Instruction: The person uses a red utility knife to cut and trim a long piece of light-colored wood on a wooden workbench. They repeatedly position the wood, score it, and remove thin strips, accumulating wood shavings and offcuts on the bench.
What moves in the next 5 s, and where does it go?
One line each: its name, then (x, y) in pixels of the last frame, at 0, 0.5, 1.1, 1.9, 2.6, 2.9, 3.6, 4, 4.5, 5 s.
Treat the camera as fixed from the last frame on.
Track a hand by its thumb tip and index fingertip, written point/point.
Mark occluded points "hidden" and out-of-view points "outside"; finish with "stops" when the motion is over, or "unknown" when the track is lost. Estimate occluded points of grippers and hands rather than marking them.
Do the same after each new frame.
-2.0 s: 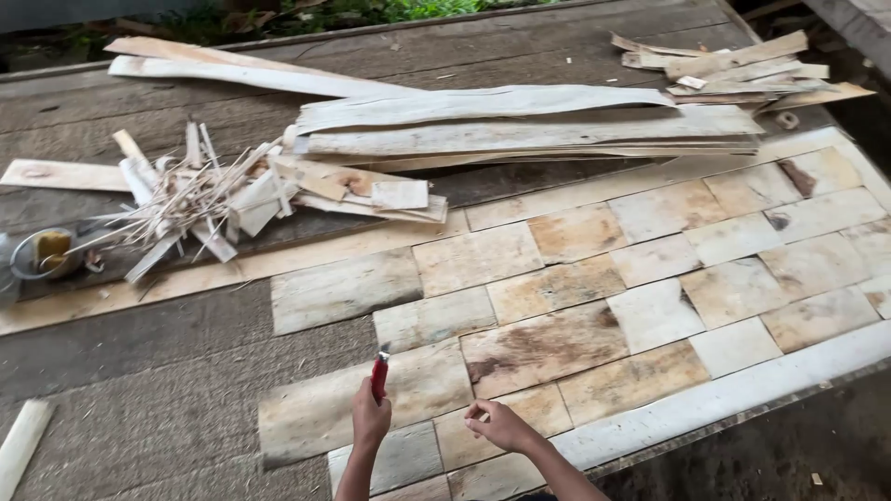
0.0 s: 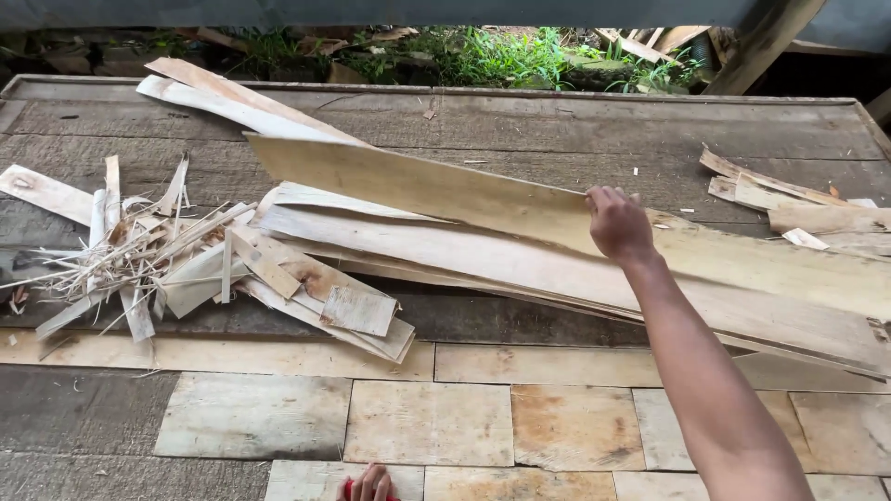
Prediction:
red utility knife: (365, 491) outside outside outside outside outside outside outside outside outside
long pale wood veneer sheet: (585, 223) (574, 381) outside outside outside outside outside outside outside outside
left hand: (384, 477)/(387, 477) (384, 494)/(385, 478) outside outside outside outside outside outside outside outside
right hand: (594, 203)/(584, 202) (533, 306)/(535, 316) outside outside (331, 455)/(328, 467) (326, 431)/(319, 438) outside outside outside outside

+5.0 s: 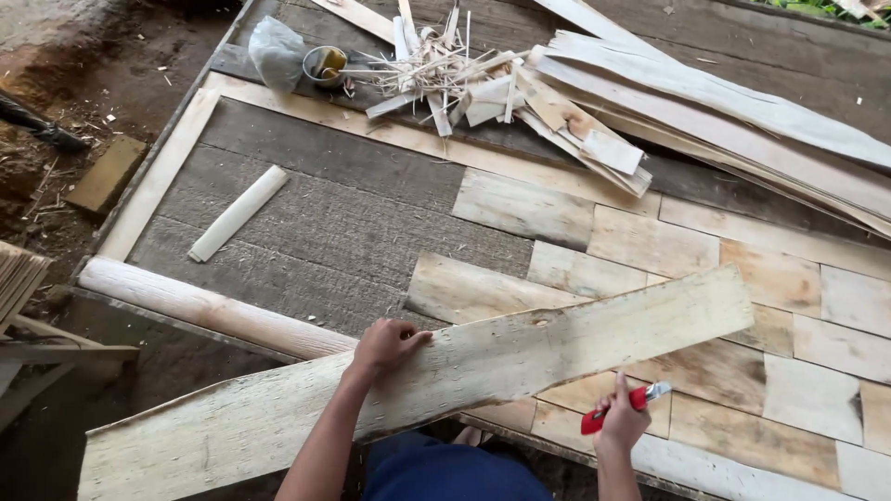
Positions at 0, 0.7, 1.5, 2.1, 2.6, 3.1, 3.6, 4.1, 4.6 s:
red utility knife: (624, 406) (464, 337) (406, 302) (412, 306) (410, 291) (372, 279) (448, 344) (443, 351) (430, 355)
long pale wood veneer sheet: (418, 379) (356, 292) (341, 263) (353, 270) (350, 252) (333, 219) (264, 223) (253, 236) (242, 241)
short narrow pale wood strip: (238, 213) (238, 213) (249, 215) (272, 198) (421, 82) (430, 92) stops
left hand: (431, 335)/(416, 348) (337, 249)/(319, 255) (238, 233)/(222, 209) (264, 206)/(252, 176) (372, 114)/(373, 93) (336, 186)/(333, 197) (274, 187)/(275, 191) (263, 201)/(264, 205) (253, 207)/(253, 207)
right hand: (618, 373)/(614, 395) (468, 309)/(473, 310) (408, 275)/(415, 279) (414, 281)/(422, 282) (412, 266)/(412, 268) (373, 255)/(382, 260) (469, 319)/(471, 316) (450, 323)/(456, 336) (435, 323)/(443, 338)

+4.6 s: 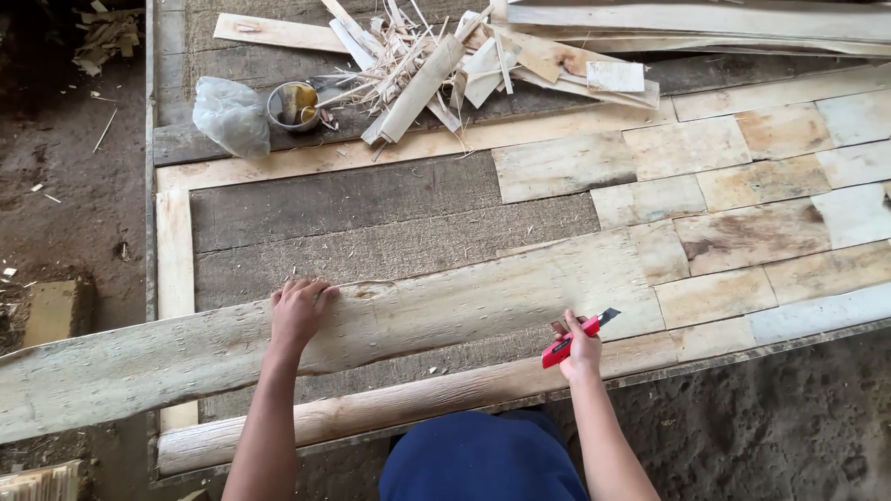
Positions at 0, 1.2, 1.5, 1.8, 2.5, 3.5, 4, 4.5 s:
red utility knife: (576, 340) (468, 326) (427, 314) (381, 268) (358, 260) (398, 304) (435, 232) (432, 239)
long pale wood veneer sheet: (341, 330) (315, 323) (328, 314) stops
left hand: (336, 289)/(329, 290) (326, 271)/(328, 276) (332, 266)/(332, 270) (354, 277)/(347, 256) (361, 290)/(346, 261) (365, 284)/(346, 258) (384, 164)/(372, 149) (408, 122)/(395, 94)
right hand: (565, 309)/(576, 319) (453, 314)/(458, 312) (409, 309)/(415, 317) (374, 279)/(385, 285) (349, 272)/(364, 276) (387, 312)/(407, 320) (426, 244)/(438, 239) (422, 251)/(437, 242)

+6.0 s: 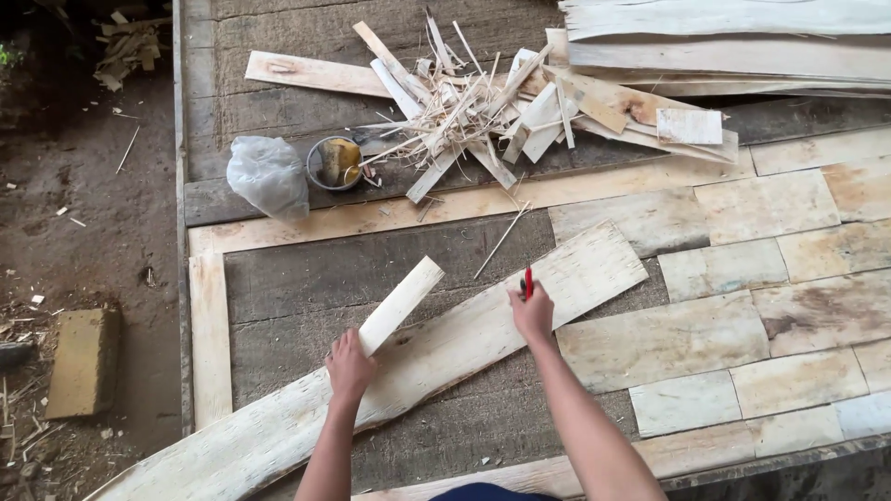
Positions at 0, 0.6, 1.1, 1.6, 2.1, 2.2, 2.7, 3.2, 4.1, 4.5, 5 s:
red utility knife: (528, 285) (513, 238) (559, 221) (541, 360) (545, 383) (552, 398) (555, 418) (554, 416) (468, 428) stops
long pale wood veneer sheet: (369, 385) (369, 385) (369, 385) (363, 389) (382, 381) (393, 381) (380, 400) (360, 399) stops
short narrow pale wood strip: (388, 316) (387, 316) (384, 321) (377, 324) (382, 325) (393, 324) (392, 332) (401, 369) (417, 390) stops
left hand: (366, 361)/(360, 339) (359, 365)/(359, 340) (358, 363)/(358, 338) (353, 361)/(359, 341) (357, 363)/(358, 341) (369, 364)/(368, 340) (413, 380)/(374, 363) (417, 399)/(397, 386) (432, 413)/(418, 371) (437, 412)/(424, 366) (437, 412)/(425, 365)
right hand: (508, 291)/(515, 295) (492, 251)/(499, 250) (531, 214)/(535, 219) (514, 352)/(524, 361) (518, 367)/(534, 377) (524, 382)/(540, 394) (528, 404)/(544, 415) (525, 405)/(537, 414) (449, 440)/(453, 427) stops

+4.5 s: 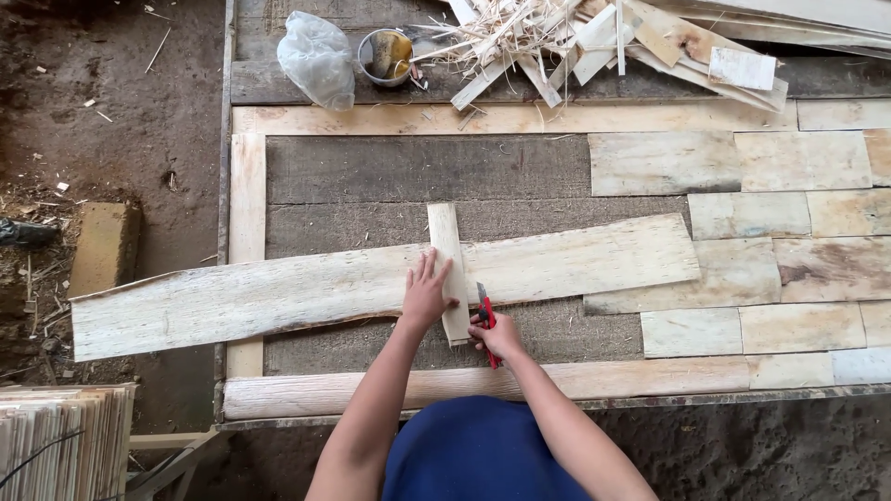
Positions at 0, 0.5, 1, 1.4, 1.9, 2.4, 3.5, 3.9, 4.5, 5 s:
red utility knife: (487, 321) (487, 320) (486, 320) (484, 318) (478, 275) (466, 259) (466, 274) (472, 314) (471, 272) (465, 257)
right hand: (469, 330)/(470, 321) (470, 329)/(470, 322) (470, 328)/(469, 323) (471, 328)/(469, 324) (469, 289)/(474, 291) (456, 267)/(466, 275) (458, 283)/(468, 289) (465, 325)/(472, 333) (464, 279)/(468, 292) (457, 265)/(463, 279)

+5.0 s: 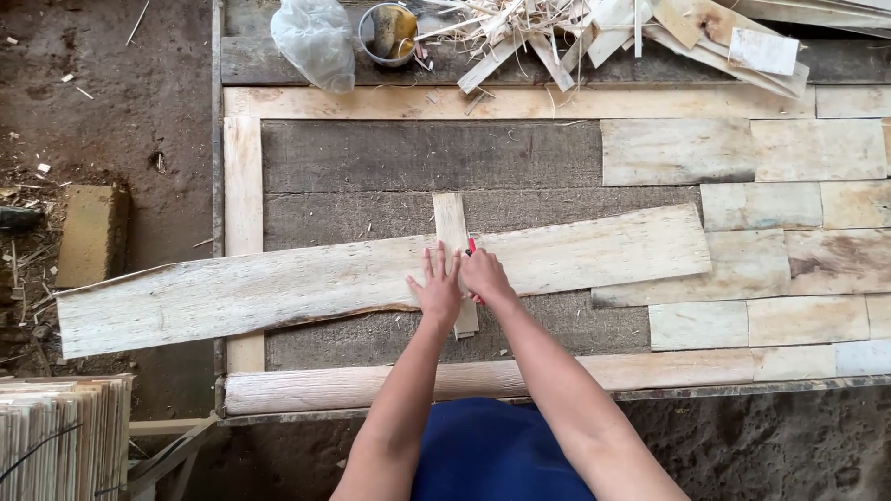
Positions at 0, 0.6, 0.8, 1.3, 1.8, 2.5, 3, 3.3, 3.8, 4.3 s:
red utility knife: (472, 252) (476, 296) (478, 315) (487, 321) (476, 259) (471, 257) (478, 298) (480, 310) (480, 315) (482, 320)
right hand: (464, 261)/(469, 274) (468, 301)/(474, 315) (469, 323)/(475, 338) (478, 332)/(483, 349) (473, 264)/(477, 271) (465, 260)/(472, 268) (467, 301)/(476, 311) (470, 318)/(477, 329) (472, 324)/(479, 336) (473, 331)/(481, 341)

